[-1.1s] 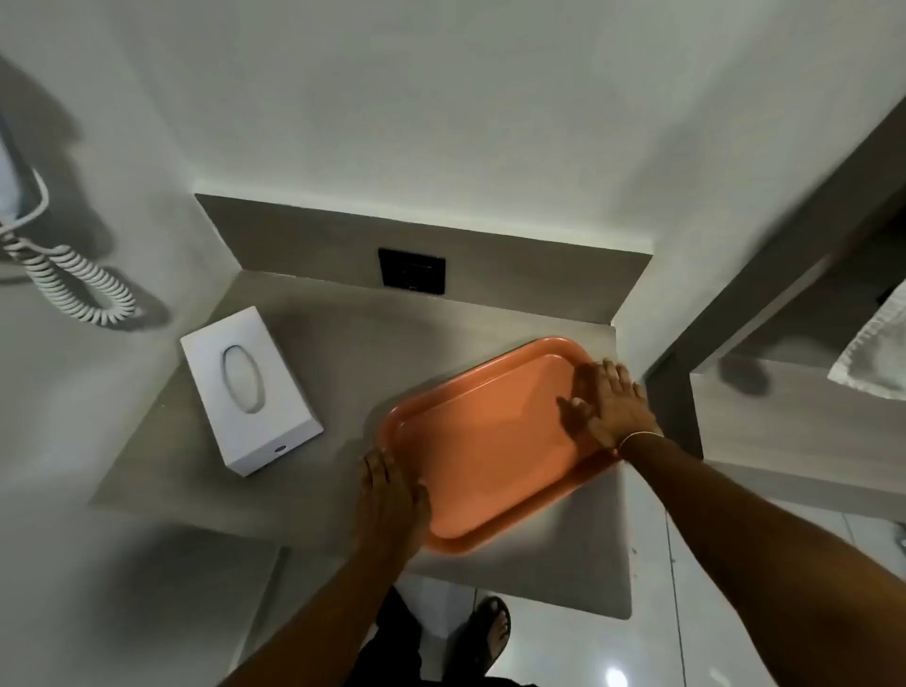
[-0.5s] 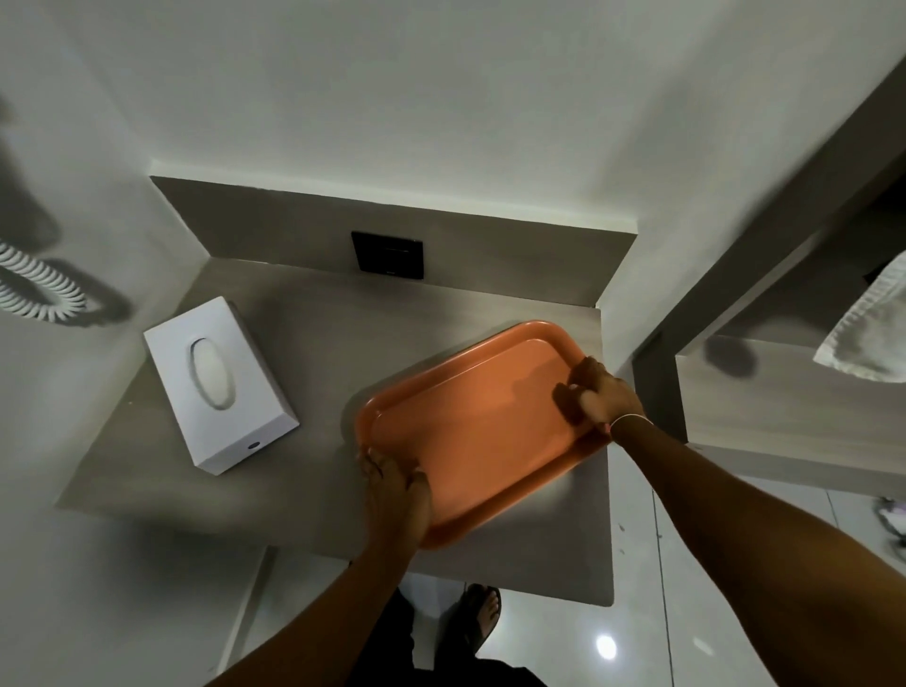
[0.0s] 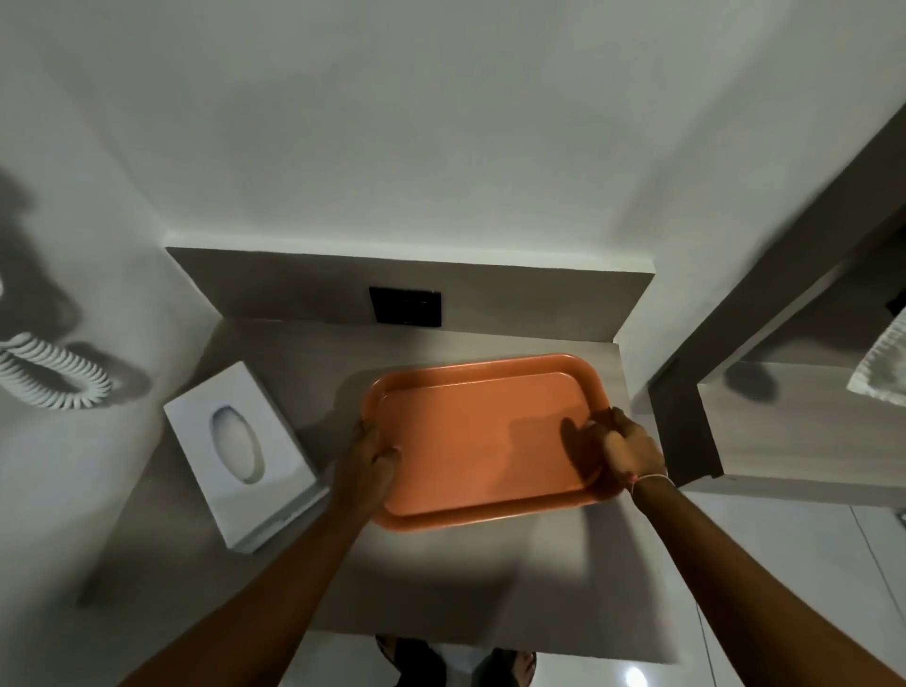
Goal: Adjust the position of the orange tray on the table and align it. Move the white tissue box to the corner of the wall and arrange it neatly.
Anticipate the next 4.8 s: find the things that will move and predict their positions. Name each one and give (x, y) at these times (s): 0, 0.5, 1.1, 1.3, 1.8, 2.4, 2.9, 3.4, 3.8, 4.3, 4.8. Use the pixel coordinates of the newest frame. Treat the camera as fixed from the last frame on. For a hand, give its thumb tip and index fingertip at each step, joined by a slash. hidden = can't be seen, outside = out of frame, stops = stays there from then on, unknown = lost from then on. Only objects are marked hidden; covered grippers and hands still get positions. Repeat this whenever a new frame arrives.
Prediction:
orange plastic tray: (490, 442) (475, 409) (474, 406) (476, 405) (480, 389) stops
white tissue box: (242, 450) (242, 450) (242, 450) (242, 450) (242, 450) (242, 450) (240, 448) (222, 406) (214, 382) (195, 381) (195, 381)
left hand: (399, 448)/(382, 423) (390, 395)/(383, 375) (399, 506)/(388, 459) (394, 502)/(383, 456) (397, 484)/(388, 442) (245, 472)/(211, 438) (228, 483)/(183, 460) (192, 436)/(167, 406) (180, 400)/(168, 371) (183, 500)/(148, 485) (194, 518)/(161, 504)
right hand: (591, 421)/(591, 419) (570, 410)/(575, 400) (514, 508)/(539, 465) (517, 513)/(541, 468) (521, 488)/(542, 447) (311, 437)/(317, 384) (263, 454)/(259, 403) (255, 432)/(258, 380) (235, 421)/(246, 368) (242, 477)/(228, 432) (249, 483)/(229, 442)

